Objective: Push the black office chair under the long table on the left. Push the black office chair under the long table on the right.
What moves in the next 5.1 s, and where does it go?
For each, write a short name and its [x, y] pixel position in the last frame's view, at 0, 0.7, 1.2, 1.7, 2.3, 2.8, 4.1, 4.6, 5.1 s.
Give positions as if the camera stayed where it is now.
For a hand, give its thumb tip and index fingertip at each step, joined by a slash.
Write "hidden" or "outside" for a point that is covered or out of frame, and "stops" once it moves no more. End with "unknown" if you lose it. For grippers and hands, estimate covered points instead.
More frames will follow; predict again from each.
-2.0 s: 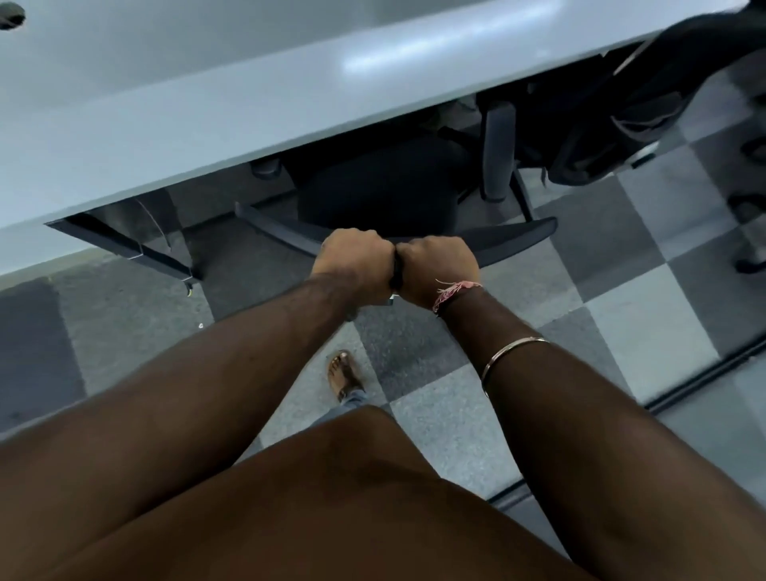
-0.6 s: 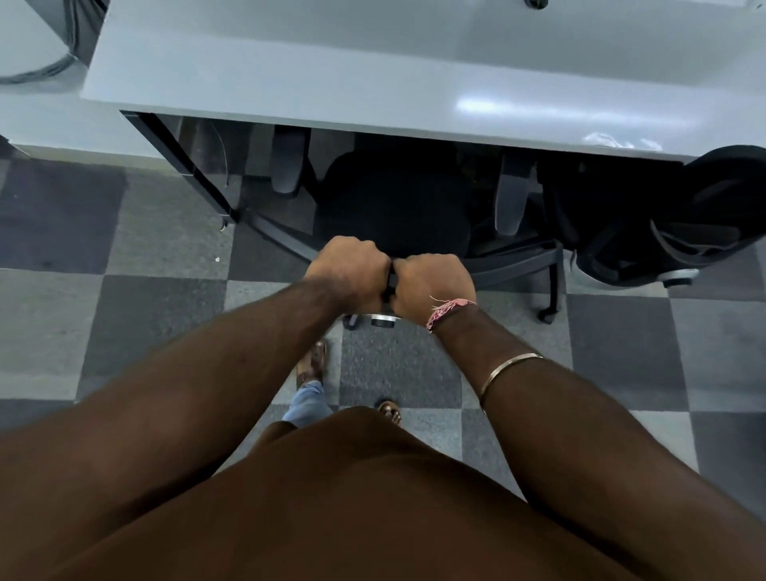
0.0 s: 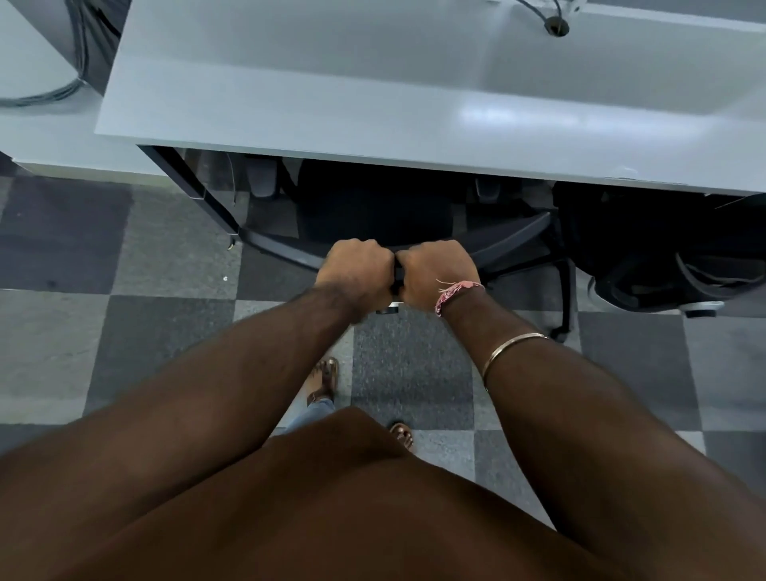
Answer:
black office chair: [381, 222] [336, 290] [320, 225] [267, 173] [266, 177] [254, 247] hidden hidden hidden
left hand: [396, 284]/[376, 283] [370, 359]/[343, 359] [341, 289]/[318, 285] [274, 221]/[256, 215] [273, 228]/[263, 218] [185, 209]/[177, 194] outside outside outside
right hand: [394, 280]/[408, 272] [366, 356]/[376, 345] [346, 286]/[356, 278] [281, 222]/[291, 216] [278, 228]/[293, 214] [189, 212]/[206, 190] outside outside outside

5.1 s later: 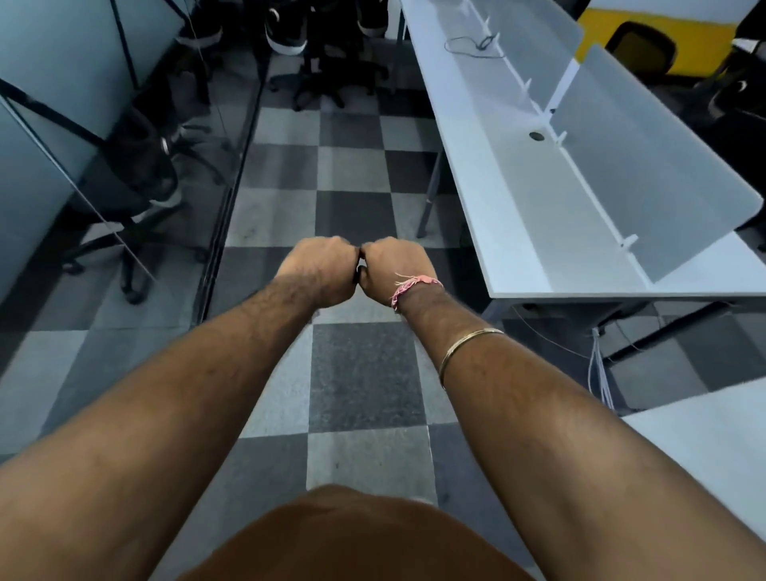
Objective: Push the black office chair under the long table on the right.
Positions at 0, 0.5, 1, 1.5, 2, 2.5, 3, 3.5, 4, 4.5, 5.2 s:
black office chair: [309, 36] [309, 36] [309, 36] [309, 36] [309, 36] [309, 36] [309, 36] outside outside outside outside
left hand: [350, 265]/[351, 264] [330, 140]/[327, 143] [317, 56]/[316, 63] [294, 5]/[293, 10] outside outside outside outside outside outside outside
right hand: [363, 261]/[365, 259] [340, 136]/[344, 143] [325, 54]/[327, 59] [302, 3]/[303, 8] outside outside outside outside outside outside outside

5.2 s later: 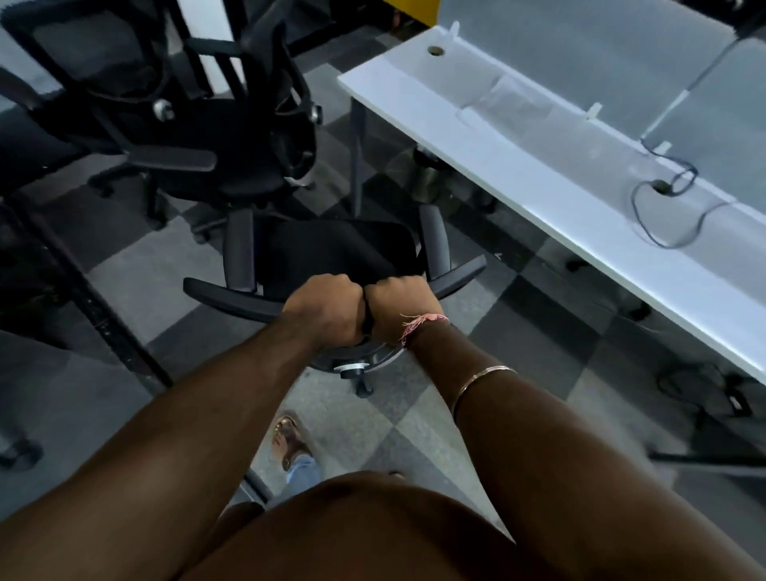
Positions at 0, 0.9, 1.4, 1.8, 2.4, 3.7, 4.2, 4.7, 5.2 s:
black office chair: [339, 276] [534, 369] [609, 476] [670, 564] outside outside outside outside outside
left hand: [369, 323]/[350, 321] [534, 434]/[535, 423] [594, 526]/[597, 508] outside/[656, 565] outside outside outside outside outside
right hand: [368, 317]/[377, 307] [564, 450]/[579, 454] [627, 566]/outside outside outside outside outside outside outside

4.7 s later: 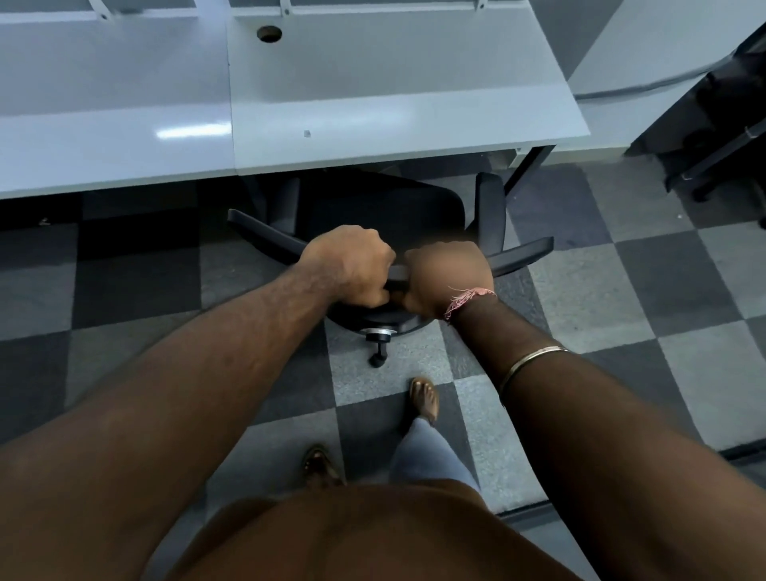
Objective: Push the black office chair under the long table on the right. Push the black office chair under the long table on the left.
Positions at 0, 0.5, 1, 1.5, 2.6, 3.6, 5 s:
black office chair: [383, 237] [466, 173] [479, 139] [478, 152] [291, 135] hidden hidden
left hand: [391, 284]/[371, 275] [460, 194]/[441, 187] [466, 159]/[451, 151] [464, 162]/[448, 158] outside outside outside
right hand: [388, 285]/[421, 278] [464, 190]/[484, 177] [474, 151]/[492, 137] [463, 166]/[469, 145] outside outside outside

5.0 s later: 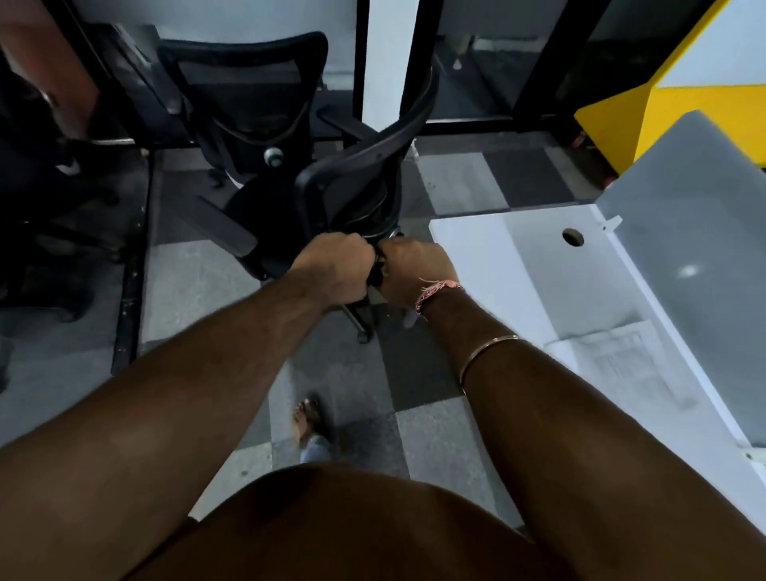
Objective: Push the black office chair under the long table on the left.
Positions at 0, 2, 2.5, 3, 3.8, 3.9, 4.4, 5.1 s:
black office chair: [329, 204] [317, 209] [303, 237] [296, 306] [348, 480] [356, 511] outside outside
left hand: [362, 274]/[360, 268] [294, 183]/[282, 178] [259, 253]/[246, 243] [220, 403]/[198, 398] outside outside outside unknown
right hand: [373, 266]/[381, 256] [312, 179]/[318, 176] [270, 257]/[282, 249] [248, 399]/[255, 393] outside outside outside unknown

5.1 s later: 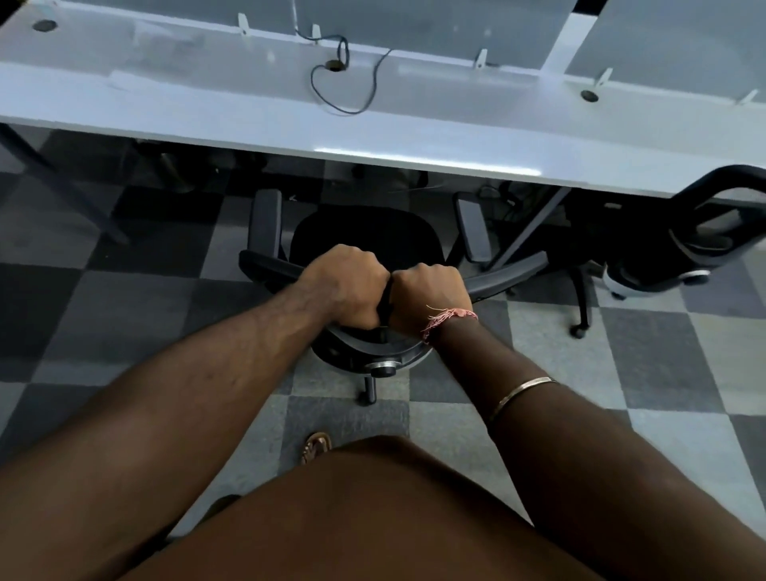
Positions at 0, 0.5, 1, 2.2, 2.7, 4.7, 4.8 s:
black office chair: [373, 270] [369, 246] [401, 213] [483, 150] [483, 173] hidden hidden
left hand: [389, 308]/[363, 298] [385, 280]/[367, 264] [413, 239]/[399, 222] [474, 151]/[465, 137] [473, 160]/[470, 148] outside outside
right hand: [385, 299]/[405, 301] [382, 279]/[413, 269] [413, 236]/[444, 230] [480, 148]/[494, 142] [480, 160]/[486, 148] unknown

